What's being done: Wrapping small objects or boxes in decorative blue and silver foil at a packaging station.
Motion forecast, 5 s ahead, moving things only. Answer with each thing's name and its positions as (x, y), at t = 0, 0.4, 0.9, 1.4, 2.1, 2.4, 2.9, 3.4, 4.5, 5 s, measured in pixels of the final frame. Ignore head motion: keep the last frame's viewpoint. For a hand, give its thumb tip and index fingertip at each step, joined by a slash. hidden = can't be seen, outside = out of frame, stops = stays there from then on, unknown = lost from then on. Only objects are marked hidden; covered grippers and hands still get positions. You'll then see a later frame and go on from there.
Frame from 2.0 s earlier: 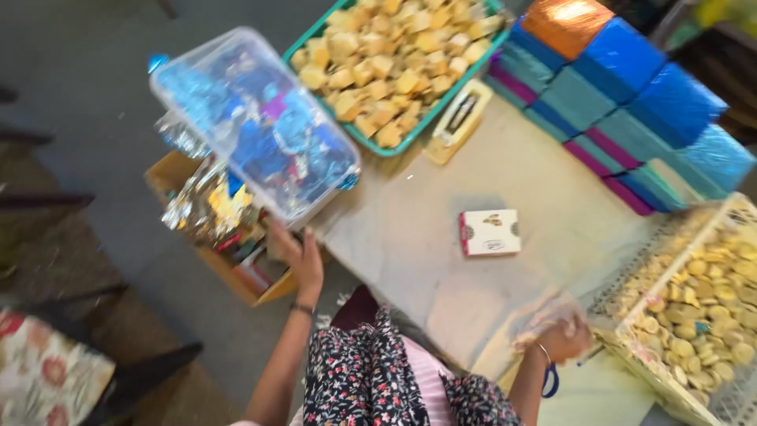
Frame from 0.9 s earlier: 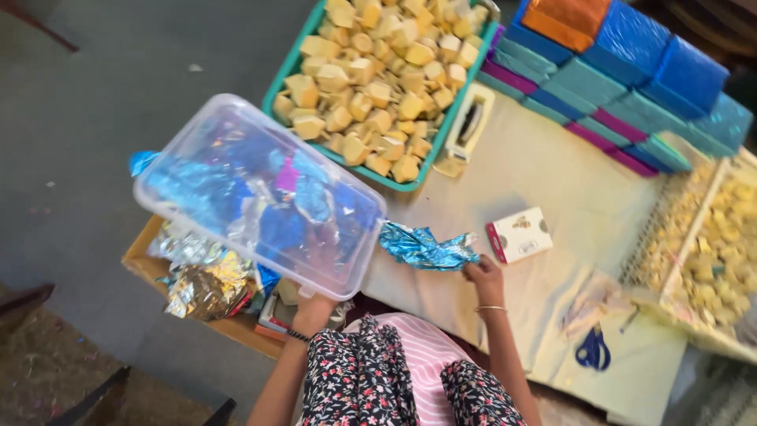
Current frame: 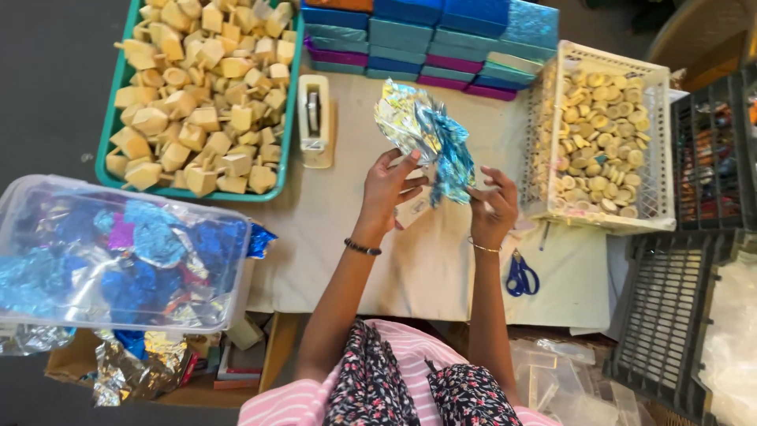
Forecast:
blue and silver foil sheet: (426, 140) (448, 165) (468, 160) (457, 169) (459, 157) (470, 148) (465, 154) (471, 167) (450, 228) (464, 222)
left hand: (411, 153)/(415, 152) (435, 178)/(434, 175) (408, 175)/(411, 170) (391, 182)/(395, 177) (391, 188)/(385, 181) (394, 178)/(387, 174) (382, 191)/(372, 173) (402, 173)/(401, 152) (384, 208)/(393, 192) (399, 194)/(397, 185)
right hand: (467, 191)/(470, 189) (469, 194)/(478, 187) (504, 179)/(505, 170) (496, 187)/(497, 177) (521, 162)/(513, 161) (500, 164)/(523, 144) (523, 161)/(534, 141) (535, 166)/(546, 149) (497, 191)/(499, 185) (516, 186)/(520, 183)

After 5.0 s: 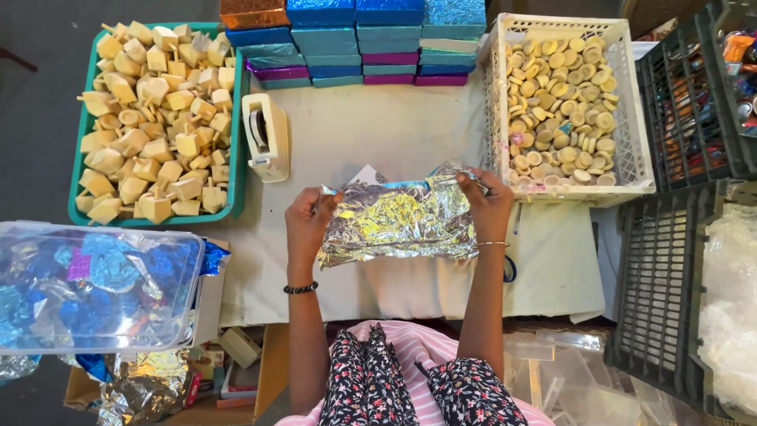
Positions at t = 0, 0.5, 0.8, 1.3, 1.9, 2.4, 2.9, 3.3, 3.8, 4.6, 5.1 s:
blue and silver foil sheet: (397, 220) (378, 209) (366, 206) (364, 186) (361, 179) (383, 189) (401, 169) (390, 151) (363, 167) (352, 179) (409, 204)
left hand: (336, 203)/(335, 195) (308, 199)/(305, 202) (294, 198)/(293, 202) (280, 183)/(283, 184) (273, 175)/(276, 177) (356, 186)/(358, 175) (361, 193)/(361, 188) (353, 193)/(347, 183) (325, 187)/(321, 178) (206, 179)/(213, 178) (246, 138)/(248, 139)
right hand: (460, 176)/(466, 172) (445, 151)/(443, 151) (432, 143)/(430, 147) (445, 136)/(446, 131) (445, 140)/(447, 137) (434, 149)/(437, 140) (428, 159)/(428, 144) (428, 166)/(424, 152) (404, 185)/(396, 173) (399, 220)/(389, 207) (435, 256)/(436, 243)

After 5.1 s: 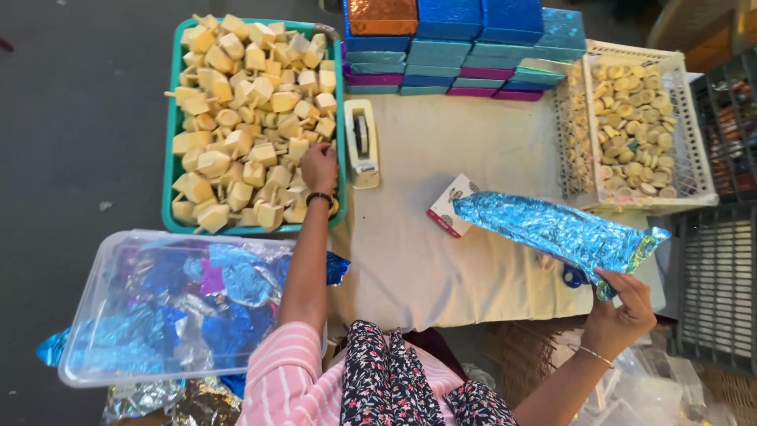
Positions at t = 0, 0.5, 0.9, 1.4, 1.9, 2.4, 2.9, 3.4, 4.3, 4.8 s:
blue and silver foil sheet: (558, 231) (536, 254) (525, 236) (513, 192) (499, 182) (496, 180) (529, 181) (505, 163) (454, 172) (449, 175)
left hand: (334, 146)/(332, 147) (341, 157)/(329, 150) (492, 239)/(493, 214) (482, 200)/(484, 203) (459, 212)/(460, 217) (451, 211)/(452, 206) (556, 224)/(557, 213) (514, 208)/(512, 198) (464, 188)/(460, 189) (449, 186)/(452, 175)
right hand: (591, 281)/(600, 270) (588, 274)/(601, 264) (586, 229)/(599, 221) (538, 208)/(532, 203) (558, 206)/(549, 199) (556, 210)/(551, 203) (552, 220)/(547, 211) (519, 211)/(517, 200) (477, 195)/(474, 185) (483, 188)/(478, 182)

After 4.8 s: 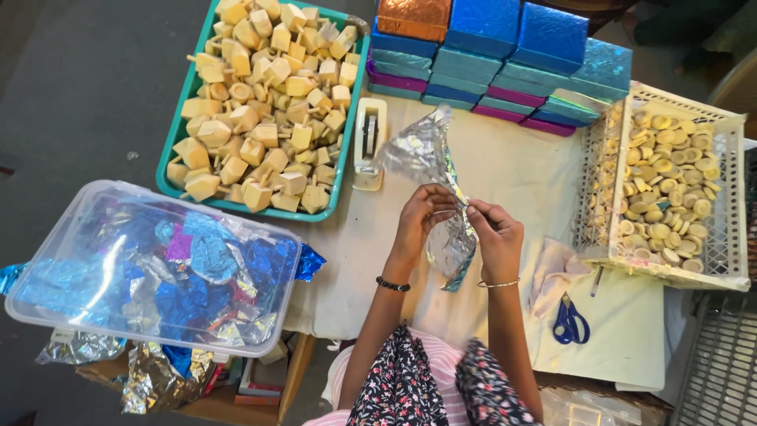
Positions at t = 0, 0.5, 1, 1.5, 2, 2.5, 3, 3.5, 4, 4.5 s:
blue and silver foil sheet: (440, 189) (431, 185) (421, 189) (424, 198) (427, 194) (476, 224) (489, 238) (492, 261) (475, 226) (473, 205)
left hand: (437, 201)/(443, 189) (457, 198)/(458, 197) (446, 193)/(448, 193) (452, 203)/(455, 198) (464, 205)/(465, 199) (328, 190)/(327, 187) (321, 148)/(320, 150) (374, 177)/(342, 138) (448, 195)/(455, 187) (423, 215)/(451, 208)
right hand: (472, 210)/(469, 203) (479, 209)/(477, 204) (474, 209)/(471, 203) (471, 211)/(473, 207) (475, 210)/(477, 208) (546, 218)/(550, 216) (556, 235)/(558, 230) (555, 240)/(556, 235) (510, 252)/(530, 223) (540, 225)/(486, 224)

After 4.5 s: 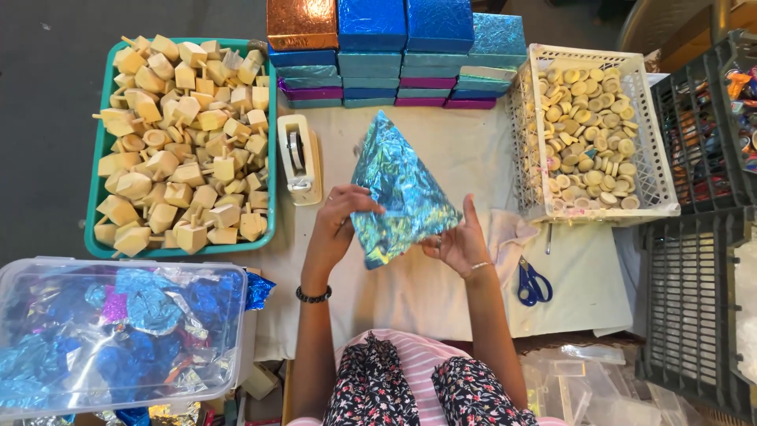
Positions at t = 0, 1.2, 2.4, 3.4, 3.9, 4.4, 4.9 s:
blue and silver foil sheet: (400, 193) (392, 230) (356, 250) (416, 241) (404, 192) (399, 191) (380, 201)
small white and red box: hidden hidden (416, 217) (471, 287) (468, 284) (450, 190) (376, 189)
left hand: (350, 215)/(371, 202) (340, 245)/(339, 255) (403, 267)/(369, 233) (408, 250)/(419, 234) (382, 184)/(369, 177) (425, 239)/(406, 201) (417, 265)/(401, 232)
right hand: (472, 196)/(424, 207) (447, 232)/(455, 253) (415, 241)/(430, 233) (464, 295)/(460, 283) (472, 301)/(471, 288) (457, 218)/(464, 194) (392, 201)/(377, 185)

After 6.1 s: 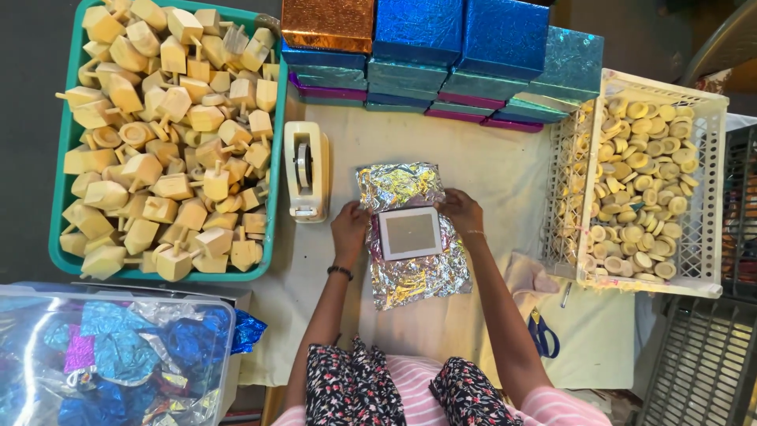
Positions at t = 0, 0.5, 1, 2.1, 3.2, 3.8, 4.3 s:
left hand: (369, 209)/(359, 203) (366, 196)/(362, 192) (381, 215)/(380, 206) (362, 200)/(346, 194) (393, 251)/(396, 238) (403, 238)/(404, 236) (406, 231)/(412, 210)
right hand: (438, 205)/(444, 196) (438, 197)/(440, 193) (435, 217)/(428, 211) (438, 230)/(429, 225) (434, 292)/(428, 267) (442, 284)/(438, 278) (435, 286)/(430, 277)

